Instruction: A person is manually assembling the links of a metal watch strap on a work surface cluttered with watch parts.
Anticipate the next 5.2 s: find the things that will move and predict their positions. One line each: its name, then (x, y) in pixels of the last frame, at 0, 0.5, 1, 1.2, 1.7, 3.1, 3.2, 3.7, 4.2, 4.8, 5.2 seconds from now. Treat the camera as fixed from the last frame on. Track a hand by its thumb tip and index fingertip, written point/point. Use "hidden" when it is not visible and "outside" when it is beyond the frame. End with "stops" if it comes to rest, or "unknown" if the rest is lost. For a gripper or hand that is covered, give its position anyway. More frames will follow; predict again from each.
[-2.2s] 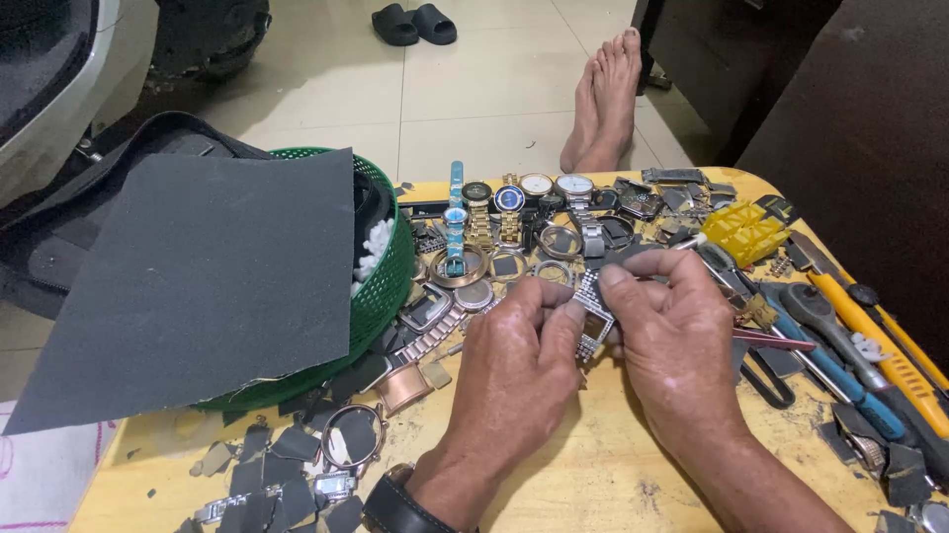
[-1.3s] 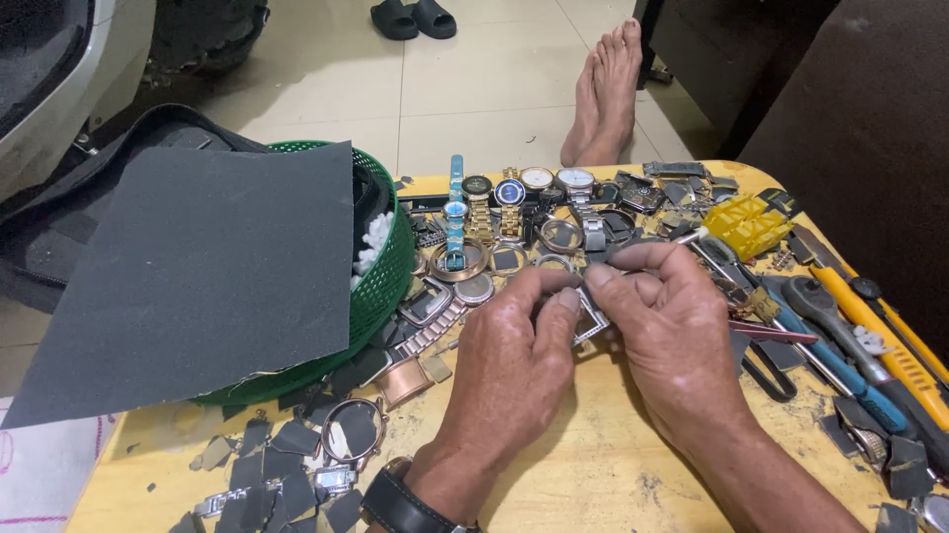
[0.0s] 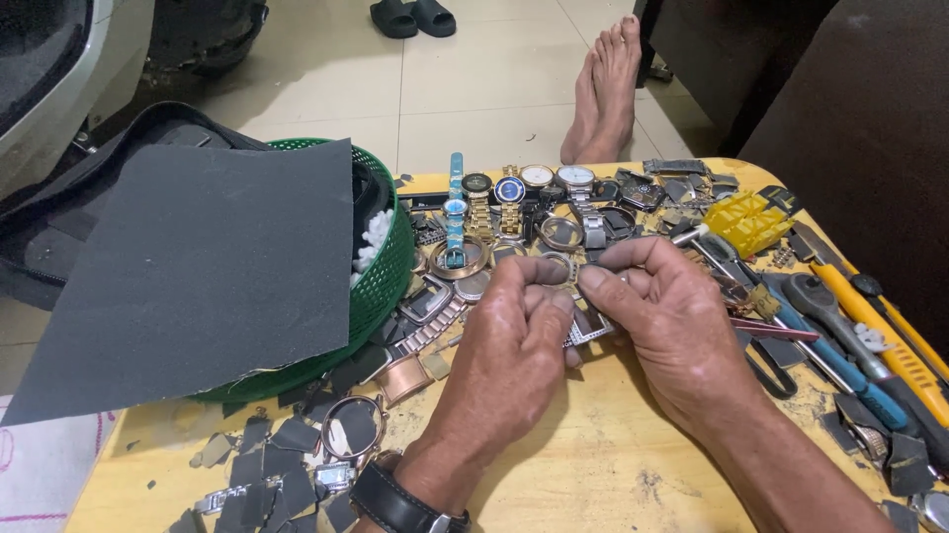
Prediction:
silver rectangular studded watch case: (586, 315) (579, 309) (577, 296) (586, 304) (586, 299) (573, 301) (572, 300) (586, 302) (578, 294) (585, 313) (585, 312)
small dark sandpaper piece: hidden (594, 269) (600, 261) (602, 258) (608, 251) hidden hidden (603, 250) (598, 254) (592, 260) (591, 268)
left hand: (565, 300)/(566, 275) (555, 297)/(556, 269) (553, 293)/(550, 262) (565, 302)/(555, 260) (567, 306)/(577, 280) (549, 296)/(565, 281) (547, 294)/(562, 276) (568, 308)/(583, 285) (562, 305)/(565, 275) (567, 309)/(584, 298) (566, 309)/(579, 294)
right hand: (596, 282)/(598, 256) (603, 288)/(598, 247) (604, 282)/(606, 250) (609, 274)/(613, 249) (612, 270)/(623, 249) (596, 293)/(602, 247) (595, 291)/(601, 245) (609, 271)/(619, 243) (601, 286)/(614, 244) (598, 276)/(608, 249) (601, 279)/(614, 254)

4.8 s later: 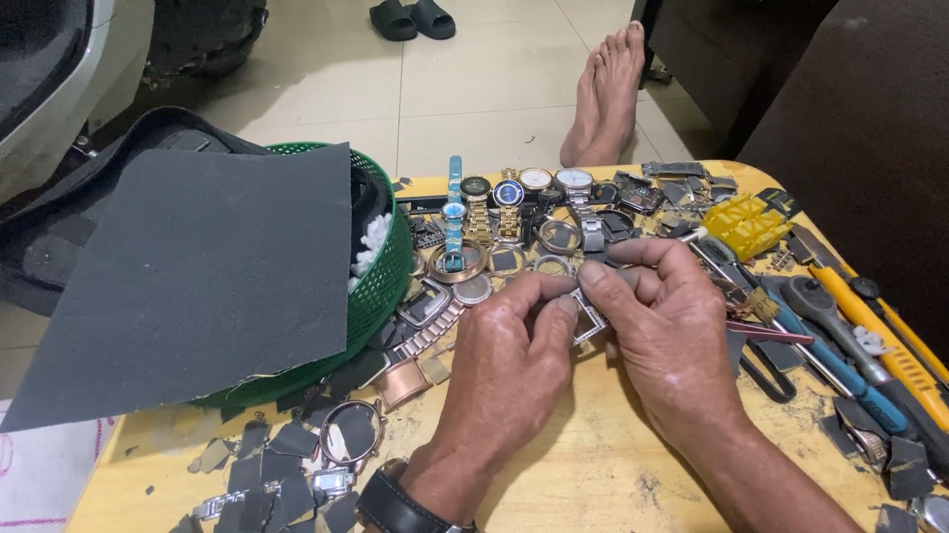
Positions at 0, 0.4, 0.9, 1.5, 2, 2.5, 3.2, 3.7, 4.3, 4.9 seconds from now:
silver rectangular studded watch case: (584, 315) (585, 315) (584, 315) (577, 309) (579, 309) (577, 296) (577, 298) (573, 295) (582, 316) (591, 317)
left hand: (567, 311)/(584, 300) (566, 312)/(578, 297) (564, 309)/(581, 300) (560, 304)/(571, 293) (560, 304)/(573, 298) (558, 303)/(567, 293) (561, 302)/(566, 298) (555, 302)/(560, 291) (568, 308)/(579, 310) (571, 311)/(584, 315)
right hand: (597, 278)/(608, 251) (600, 281)/(613, 257) (599, 285)/(609, 252) (592, 298)/(599, 252) (596, 277)/(602, 256) (591, 300)/(604, 252) (601, 281)/(614, 252) (593, 290)/(609, 246) (594, 283)/(601, 248) (603, 278)/(609, 246)

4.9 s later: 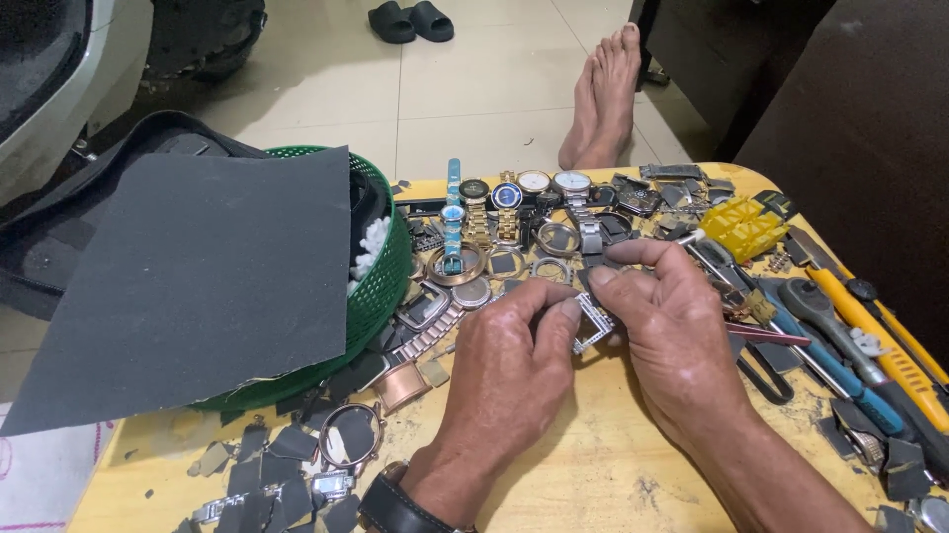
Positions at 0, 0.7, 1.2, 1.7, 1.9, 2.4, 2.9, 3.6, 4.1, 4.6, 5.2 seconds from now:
silver rectangular studded watch case: (590, 320) (587, 313) (574, 301) (574, 300) (576, 302) (573, 296) (575, 300) (592, 317) (579, 311) stops
left hand: (570, 314)/(583, 318) (565, 306)/(577, 300) (553, 303)/(562, 296) (554, 302)/(564, 297) (556, 303)/(568, 298) (551, 301)/(561, 296) (554, 300)/(565, 297) (575, 311)/(588, 314) (562, 303)/(577, 300) stops

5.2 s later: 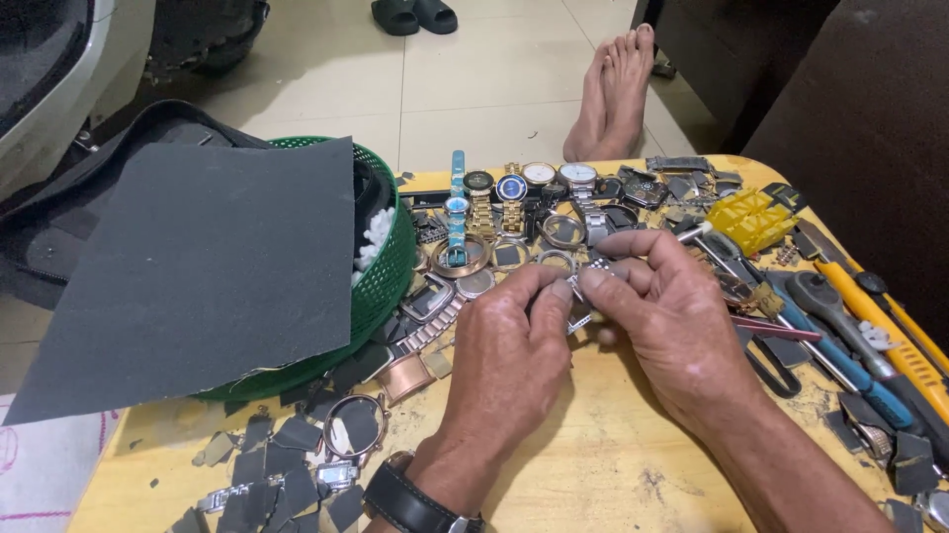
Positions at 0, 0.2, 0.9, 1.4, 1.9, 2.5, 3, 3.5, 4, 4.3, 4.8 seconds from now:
silver rectangular studded watch case: (580, 301) (574, 294) (567, 301) (567, 300) (567, 297) (584, 306) (581, 299) (562, 292) (582, 291) stops
small dark sandpaper piece: hidden hidden (588, 265) (593, 267) (590, 266) hidden hidden (583, 284) hidden hidden hidden
left hand: (559, 297)/(576, 286) (558, 287)/(577, 280) (551, 287)/(566, 303) (549, 286)/(566, 296) (549, 281)/(566, 294) (562, 291)/(577, 300) (565, 294)/(578, 298) (546, 285)/(550, 275) (578, 303)/(584, 268) (575, 301)/(584, 269) (570, 297)/(572, 270)
right hand: (596, 282)/(601, 242) (590, 289)/(592, 255) (586, 288)/(589, 262) (587, 291)/(592, 258) (591, 286)/(596, 256) (595, 273)/(599, 245) (599, 276)/(596, 249) (598, 279)/(590, 258) (602, 271)/(598, 243) stops

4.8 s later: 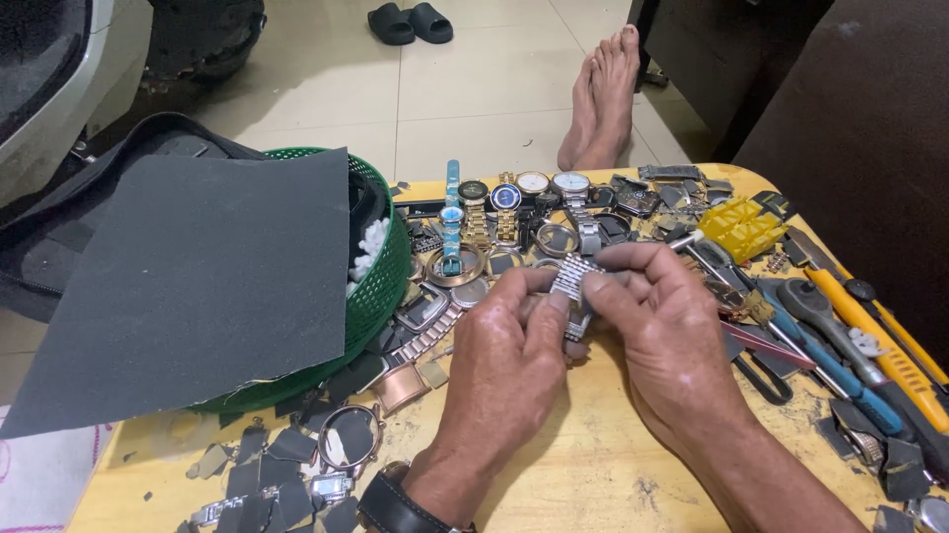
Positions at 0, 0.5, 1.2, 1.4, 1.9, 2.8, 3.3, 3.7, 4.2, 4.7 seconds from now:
silver rectangular studded watch case: (574, 298) (576, 300) (578, 303) (581, 308) (572, 304) (584, 321) (578, 321) (564, 319) (578, 324) (571, 321)
left hand: (565, 308)/(567, 280) (568, 310)/(573, 288) (563, 310)/(571, 285) (566, 311)/(586, 295) (561, 306)/(572, 279) (567, 305)/(560, 274) (558, 305)/(554, 272) (549, 295)/(543, 266) (555, 296)/(555, 276) (550, 295)/(551, 276)
right hand: (595, 287)/(598, 257) (599, 284)/(602, 258) (602, 282)/(605, 254) (606, 280)/(608, 259) (590, 283)/(587, 261) (590, 287)/(591, 271) (589, 298)/(584, 261) (587, 304)/(574, 264) (585, 291)/(573, 273) (579, 297)/(569, 276)

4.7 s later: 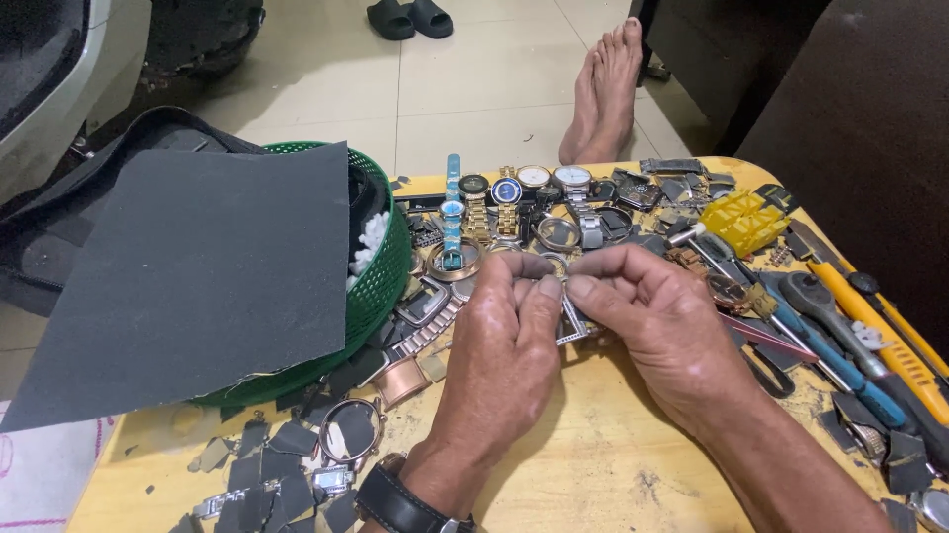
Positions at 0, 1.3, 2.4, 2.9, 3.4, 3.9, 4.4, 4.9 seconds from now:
silver rectangular studded watch case: (571, 315) (580, 315) (573, 296) (575, 298) (586, 312) (580, 303) (589, 315) (569, 291)
left hand: (550, 289)/(551, 270) (560, 302)/(557, 273) (555, 298)/(551, 266) (561, 301)/(567, 293) (567, 304)/(579, 306) (559, 302)/(578, 307) (570, 309)/(586, 316) (555, 297)/(561, 292)
right hand: (579, 291)/(569, 270) (592, 285)/(598, 247) (595, 277)/(603, 244) (595, 278)/(607, 247) (599, 266)/(606, 246) (589, 287)/(598, 245) (599, 266)/(600, 244) (593, 276)/(602, 246)

